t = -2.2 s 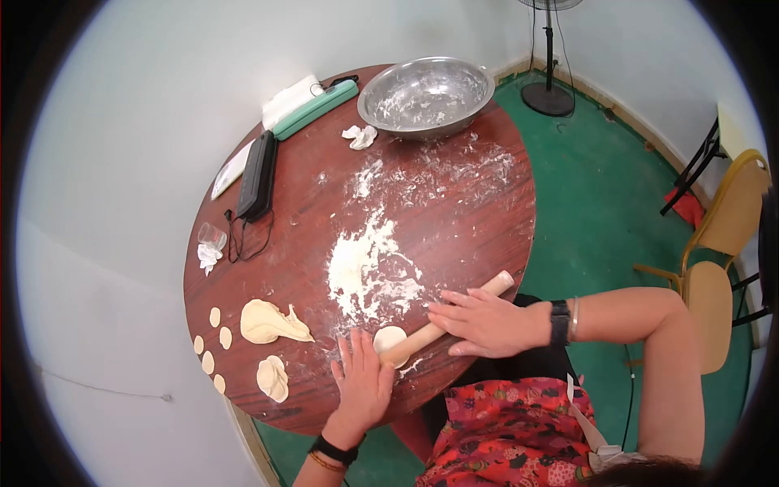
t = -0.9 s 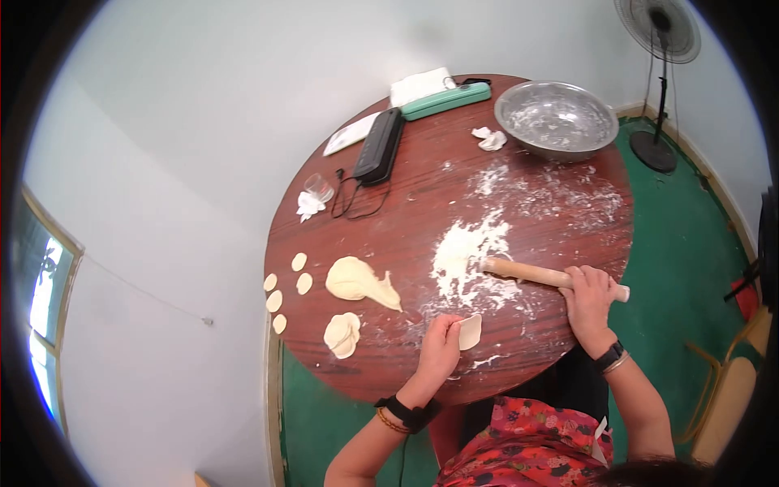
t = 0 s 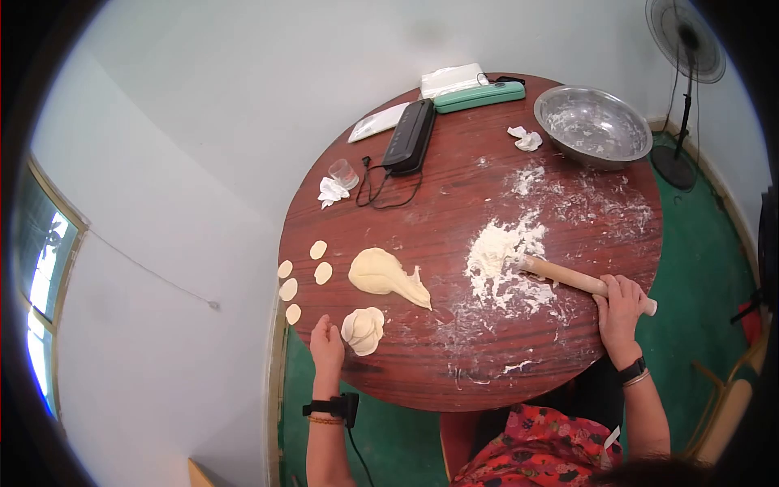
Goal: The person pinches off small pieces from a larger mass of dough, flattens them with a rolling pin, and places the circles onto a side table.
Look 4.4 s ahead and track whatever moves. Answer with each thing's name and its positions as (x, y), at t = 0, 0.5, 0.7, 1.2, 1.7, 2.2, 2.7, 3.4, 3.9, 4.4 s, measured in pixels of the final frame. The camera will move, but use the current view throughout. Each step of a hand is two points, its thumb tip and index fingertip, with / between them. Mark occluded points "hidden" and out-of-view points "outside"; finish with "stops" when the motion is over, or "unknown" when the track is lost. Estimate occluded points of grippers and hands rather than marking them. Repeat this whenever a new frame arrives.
left hand: (336, 327)/(327, 314) (433, 315)/(426, 285) (434, 315)/(429, 292) (429, 287)/(420, 269) (423, 282)/(417, 272) (413, 292)/(415, 278) (408, 288)/(386, 281) (399, 294)/(409, 296) (416, 299)/(420, 293) (421, 310)/(428, 308)

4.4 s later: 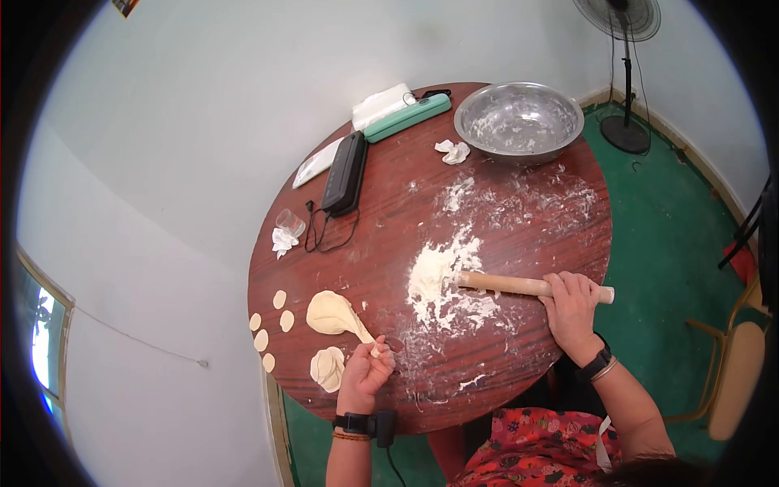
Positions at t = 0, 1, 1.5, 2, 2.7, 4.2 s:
small piece of dough: hidden hidden hidden (378, 363) (412, 357) (421, 309)
left hand: (373, 343)/(379, 339) (363, 341)/(376, 339) (368, 344)/(375, 343) (371, 344)/(374, 357) (404, 345)/(402, 324) (427, 314)/(419, 301)

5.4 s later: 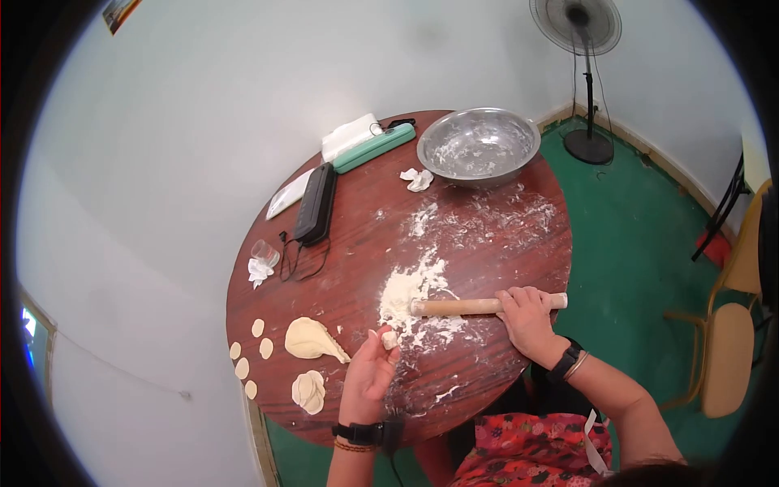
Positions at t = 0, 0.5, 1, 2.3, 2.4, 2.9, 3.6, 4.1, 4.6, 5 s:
wooden rolling pin: (489, 306) (482, 309) (482, 309) (482, 309) (482, 309) (482, 309) (482, 309) (482, 309) (484, 308) (507, 285)
small piece of dough: (389, 340) (401, 382) (409, 391) (419, 408) (414, 412) (403, 405) (395, 399) (407, 398) (425, 384) (455, 323)
left hand: (380, 334)/(386, 326) (393, 377)/(398, 366) (405, 387)/(403, 379) (415, 403)/(414, 396) (408, 405)/(410, 398) (408, 402)/(405, 386) (387, 397)/(392, 383) (402, 390)/(408, 383) (426, 378)/(429, 371) (451, 321)/(452, 316)
right hand: (500, 318)/(500, 294) (437, 378)/(433, 355) (414, 398)/(409, 383) (417, 383)/(422, 378) (403, 360)/(406, 356) (338, 358)/(338, 354) (387, 360)/(376, 347) (460, 366)/(454, 341) (500, 318)/(497, 299) (522, 296)/(522, 275)

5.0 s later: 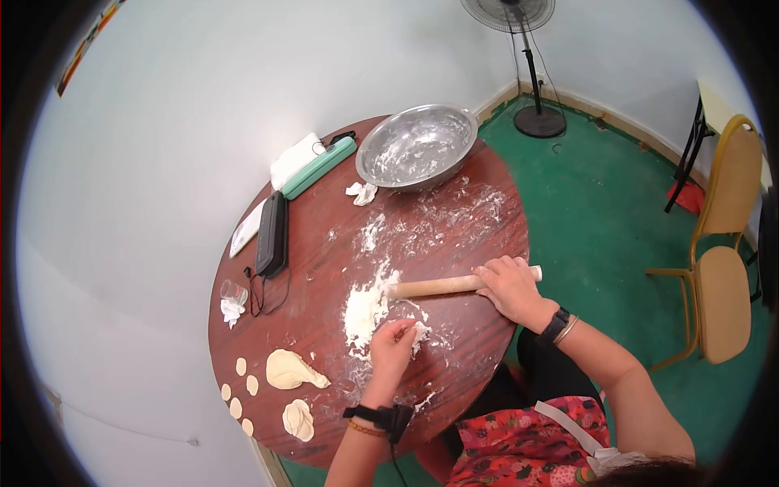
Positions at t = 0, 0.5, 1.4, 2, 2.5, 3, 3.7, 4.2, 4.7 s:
wooden rolling pin: (465, 284) (464, 290) (462, 310) (459, 311) (458, 311) (457, 311) (456, 311) (452, 316) (448, 352)
small piece of dough: (419, 331) (415, 352) (422, 355) (418, 354) (422, 361) (418, 364) (390, 358) (404, 372) hidden
left hand: (414, 331)/(414, 325) (414, 360)/(410, 349) (420, 348)/(413, 341) (420, 357)/(417, 344) (423, 360)/(416, 353) (421, 365)/(414, 358) (389, 356)/(388, 350) (394, 365)/(391, 357) (385, 367)/(373, 348)
right hand: (481, 292)/(477, 272) (482, 297)/(479, 277) (478, 316)/(475, 298) (476, 318)/(473, 299) (474, 318)/(470, 299) (473, 318)/(468, 300) (473, 317)/(469, 299) (472, 323)/(465, 305) (468, 354)/(459, 338)

